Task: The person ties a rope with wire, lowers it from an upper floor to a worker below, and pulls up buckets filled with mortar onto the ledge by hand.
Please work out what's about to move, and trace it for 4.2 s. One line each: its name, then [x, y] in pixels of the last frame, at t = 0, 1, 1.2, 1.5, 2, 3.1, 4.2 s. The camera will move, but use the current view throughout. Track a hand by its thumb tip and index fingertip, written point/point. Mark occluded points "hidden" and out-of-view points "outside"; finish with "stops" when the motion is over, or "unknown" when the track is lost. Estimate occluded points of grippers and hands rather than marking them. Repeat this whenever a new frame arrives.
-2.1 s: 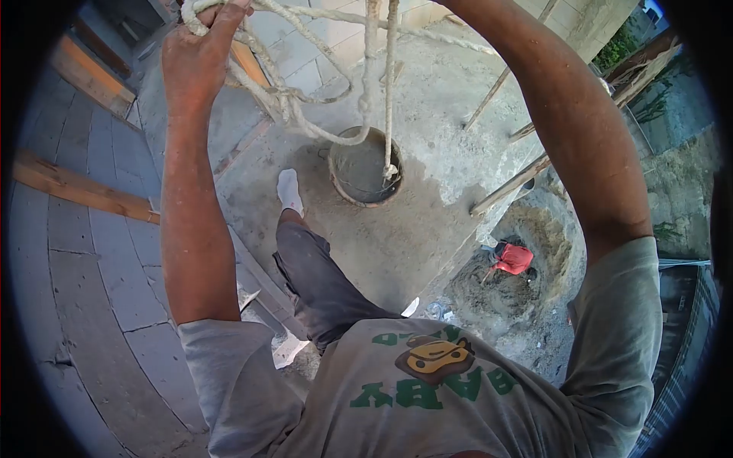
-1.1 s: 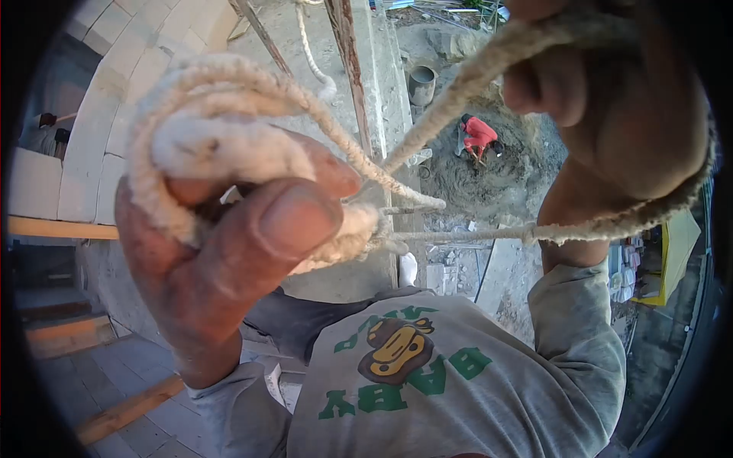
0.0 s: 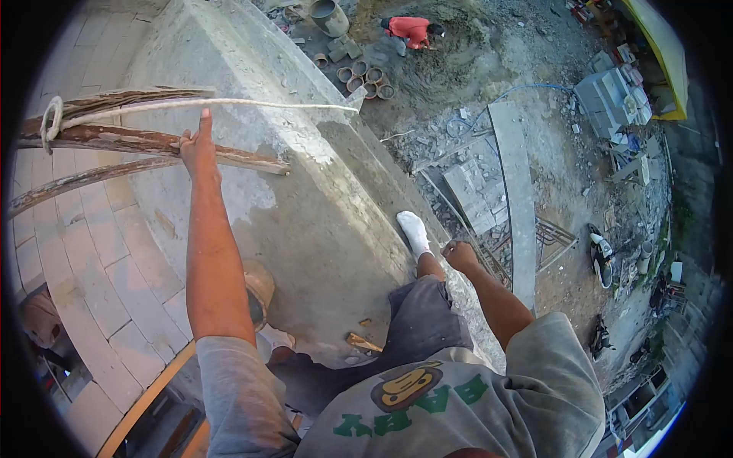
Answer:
white rope with hook: [206, 102] [248, 162] [249, 189] [268, 158] [288, 167] [338, 169] [358, 191]
left hand: [205, 112]/[191, 134] [241, 151]/[245, 153] [247, 178]/[250, 179] [269, 147]/[272, 150] [294, 159]/[296, 159] [355, 167]/[356, 165] [382, 216]/[372, 190]
right hand: [443, 249]/[448, 250] [443, 254]/[443, 255] [443, 257]/[443, 257] [445, 261]/[445, 261] [445, 261]/[446, 262] [436, 227]/[440, 229] [379, 195]/[381, 197]

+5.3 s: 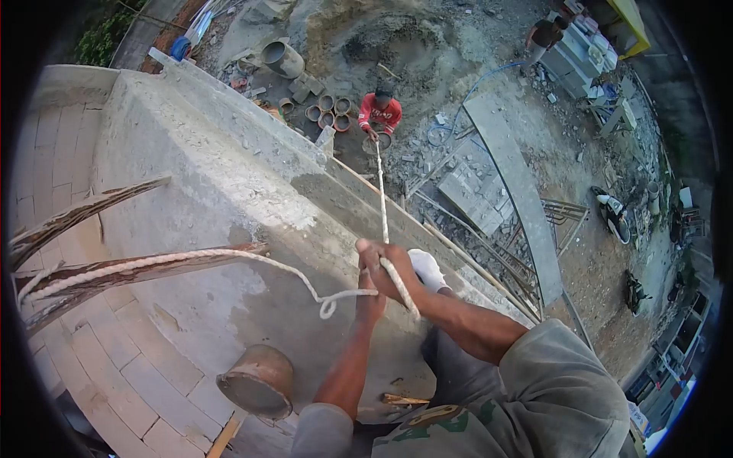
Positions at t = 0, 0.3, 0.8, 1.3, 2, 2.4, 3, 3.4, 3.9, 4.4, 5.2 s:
white rope with hook: [326, 300] [329, 361] [326, 373] outside hidden hidden hidden hidden hidden hidden [324, 218]
tan mortar bucket: [381, 140] [391, 159] [388, 177] [401, 191] [399, 239] [396, 298] [215, 402] [207, 360] [223, 328] stops
left hand: [386, 278]/[362, 256] [320, 322]/[349, 347] [276, 414]/[297, 406] [304, 437]/[302, 423] unknown
right hand: [361, 248]/[365, 267] [414, 325]/[418, 262] [401, 196]/[402, 211] [469, 141]/[448, 175] unknown

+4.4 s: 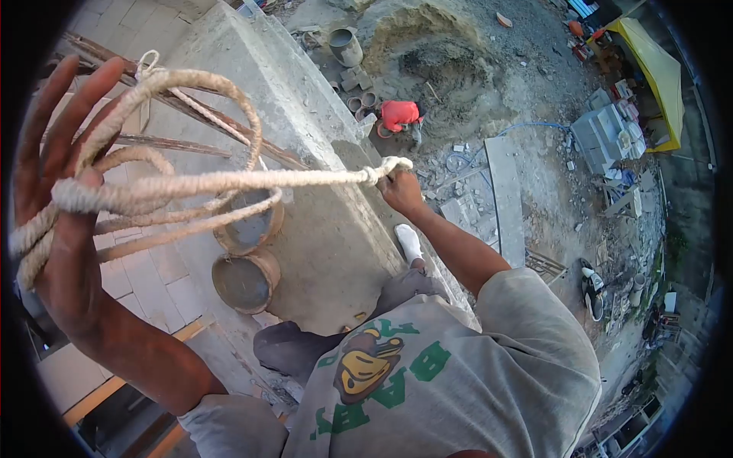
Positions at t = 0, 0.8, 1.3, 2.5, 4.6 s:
white rope with hook: [178, 183] [373, 139] [353, 178] [361, 184] [345, 245]
bright orange mortar bucket: hidden hidden [425, 118] [425, 118] [403, 136]
left hand: [78, 179]/[78, 64] [369, 151]/[370, 144] [362, 165]/[374, 173] [369, 172]/[381, 186] [209, 321]/[225, 323]
right hand: [380, 181]/[386, 179] [411, 217]/[414, 216] [421, 228]/[423, 231] [412, 224]/[415, 225] [413, 166]/[406, 177]

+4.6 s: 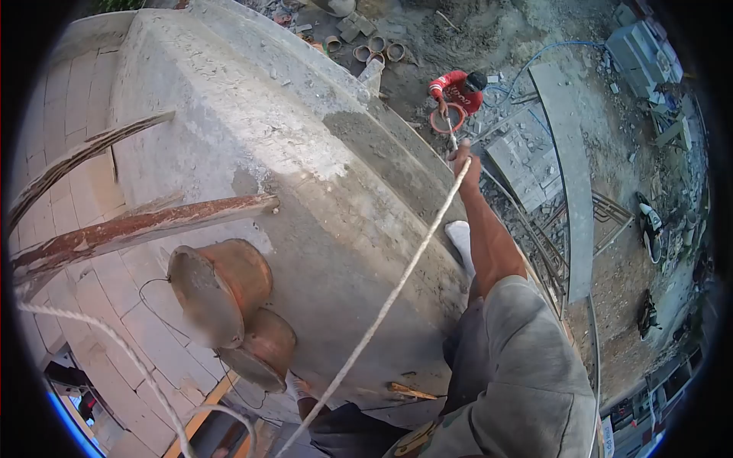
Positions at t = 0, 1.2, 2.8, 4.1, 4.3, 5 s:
white rope with hook: [361, 349] hidden outside outside outside [236, 443]
bright orange mortar bucket: [448, 118] hidden outside [284, 405] stops

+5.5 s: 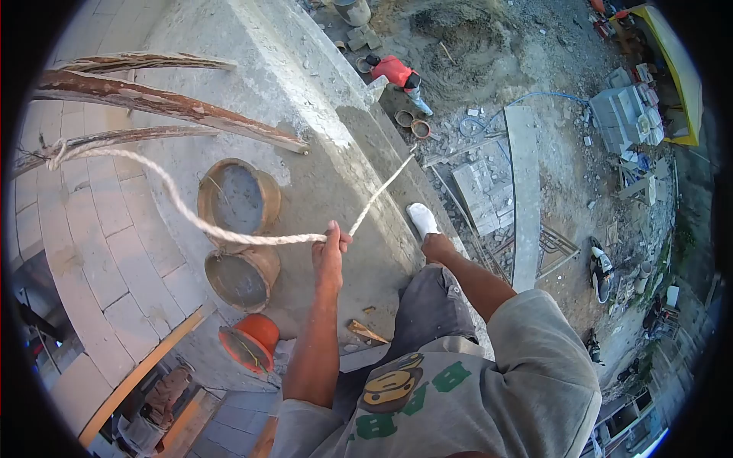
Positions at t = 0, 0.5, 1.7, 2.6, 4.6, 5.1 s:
white rope with hook: [309, 238] [320, 219] [335, 198] [362, 182] [380, 251] [236, 397]
reddish-brown mortar bucket: [420, 128] [420, 128] [420, 128] hidden [415, 127] [396, 239]
left hand: [333, 225]/[344, 239] [340, 211]/[355, 223] [362, 184]/[374, 192] [381, 169]/[391, 186] [214, 384]/[219, 390] [313, 299]/[289, 277]
right hand: [426, 242]/[428, 242] [441, 235]/[446, 235] [441, 236]/[445, 236] [439, 225]/[444, 222] [465, 125]/[454, 141] unknown

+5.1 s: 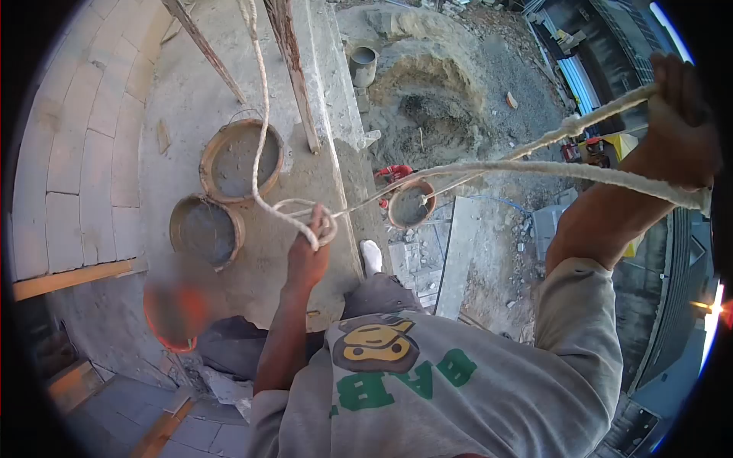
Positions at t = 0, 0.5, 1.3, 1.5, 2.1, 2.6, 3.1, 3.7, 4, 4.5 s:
white rope with hook: [332, 214] [378, 213] [128, 426] [144, 382] [208, 363] [309, 255] [357, 214] [367, 195] [347, 194] [331, 186]
reddish-brown mortar bucket: [411, 204] [321, 268] [213, 344] [223, 325] [239, 304] stops
left hand: [327, 235]/[317, 207] [525, 102]/[527, 178] unknown

